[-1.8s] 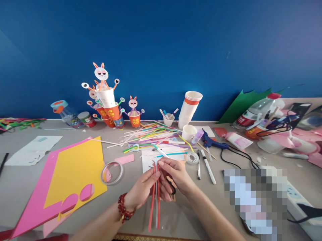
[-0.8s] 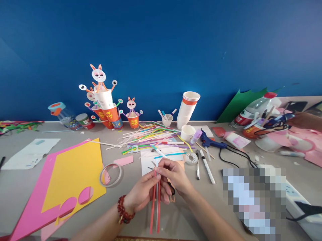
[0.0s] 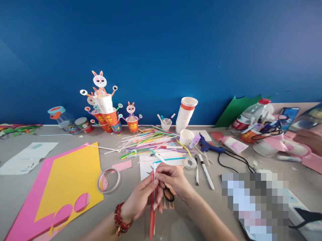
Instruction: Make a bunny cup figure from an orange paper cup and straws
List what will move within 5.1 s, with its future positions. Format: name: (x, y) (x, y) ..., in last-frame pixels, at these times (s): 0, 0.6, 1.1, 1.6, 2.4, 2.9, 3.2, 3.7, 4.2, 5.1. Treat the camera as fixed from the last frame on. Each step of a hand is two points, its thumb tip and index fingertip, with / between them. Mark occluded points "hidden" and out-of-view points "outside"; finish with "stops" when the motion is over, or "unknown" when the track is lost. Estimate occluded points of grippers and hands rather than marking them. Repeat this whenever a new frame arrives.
bundle of red and white straws: (153, 200) (153, 200) (153, 201) (153, 200) (142, 187) (145, 181) (147, 183) (146, 184) stops
small roll of clear tape: (190, 163) (190, 163) (190, 163) (190, 163) (170, 175) (162, 177) (162, 179) (160, 181) (161, 181) (158, 180)
left hand: (159, 178)/(162, 186) (160, 179)/(162, 190) (162, 181)/(164, 191) (159, 178)/(160, 188) (148, 171)/(152, 180) (150, 170)/(153, 177) (151, 172)/(155, 179) (149, 171)/(154, 177) (152, 170)/(154, 178) (148, 166)/(151, 177)
right hand: (156, 174)/(156, 178) (153, 175)/(159, 179) (155, 174)/(161, 178) (168, 166)/(166, 161) (176, 188)/(172, 180) (170, 184)/(165, 180) (167, 182)/(166, 183) (166, 182)/(162, 182) (166, 184)/(167, 186) (168, 183)/(163, 183)

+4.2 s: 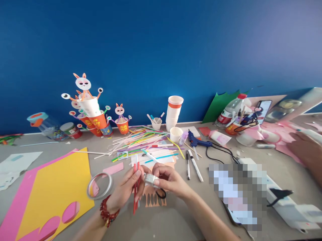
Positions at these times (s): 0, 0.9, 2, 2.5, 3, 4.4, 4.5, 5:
small roll of clear tape: (151, 179) (147, 179) (144, 178) stops
left hand: (142, 170)/(145, 177) (139, 166)/(141, 176) (137, 165)/(140, 171) (138, 165)/(141, 172) (135, 165)/(139, 171) (140, 166)/(143, 176) stops
right hand: (155, 181)/(157, 183) (157, 180)/(153, 181) (153, 180)/(150, 182) (153, 182)/(148, 181) stops

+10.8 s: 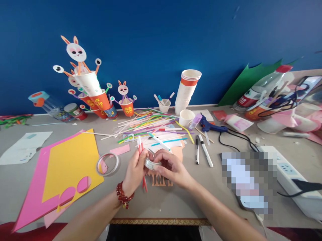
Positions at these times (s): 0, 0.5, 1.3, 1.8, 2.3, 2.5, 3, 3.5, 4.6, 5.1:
bundle of red and white straws: (143, 166) (144, 167) (142, 166) (144, 160) (145, 167) (145, 167) (147, 169) (139, 161) stops
left hand: (147, 150)/(150, 158) (149, 152)/(152, 160) (144, 147)/(148, 153) (151, 156)/(153, 162) (147, 150)/(150, 156) (147, 149)/(151, 157) (148, 151)/(151, 160) (144, 154)/(148, 155) (145, 147)/(148, 152) (145, 147)/(149, 154)
right hand: (155, 167)/(156, 165) (158, 169)/(159, 168) (158, 163)/(159, 162) (160, 162)/(159, 163) (162, 165)/(156, 163) (161, 165)/(157, 164) (161, 165)/(159, 166) (157, 164)/(157, 167) (157, 160)/(157, 163) (160, 163)/(154, 163)

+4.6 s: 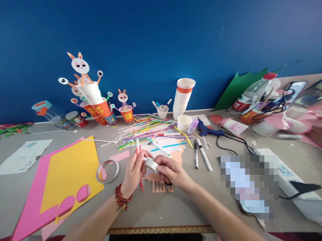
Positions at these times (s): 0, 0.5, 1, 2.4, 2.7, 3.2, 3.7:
bundle of red and white straws: (140, 167) (141, 166) (144, 161) (144, 163) (143, 163) (145, 163) (145, 165)
small roll of clear tape: (151, 164) (152, 165) (154, 160) (156, 161) stops
left hand: (145, 153)/(148, 158) (144, 152)/(148, 160) (148, 148)/(153, 154) (154, 157)/(154, 159) (152, 156)/(152, 158) (156, 161)/(155, 160) (153, 164)/(152, 166)
right hand: (157, 165)/(157, 169) (159, 168)/(154, 168) (159, 164)/(156, 164) (161, 162)/(160, 163) (159, 170)/(158, 159) (164, 163)/(155, 156) (161, 165)/(158, 159)

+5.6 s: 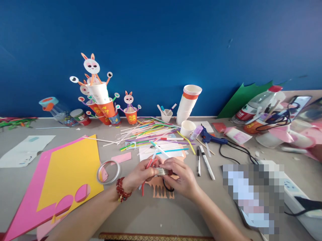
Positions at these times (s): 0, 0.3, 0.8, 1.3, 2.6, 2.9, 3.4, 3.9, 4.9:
right hand: (164, 172)/(160, 169) (164, 172)/(160, 169) (164, 174)/(159, 169) (166, 174)/(163, 169) (164, 174)/(161, 169) (165, 173)/(162, 169) (165, 174)/(163, 170) (164, 173)/(161, 169) (169, 174)/(167, 173)

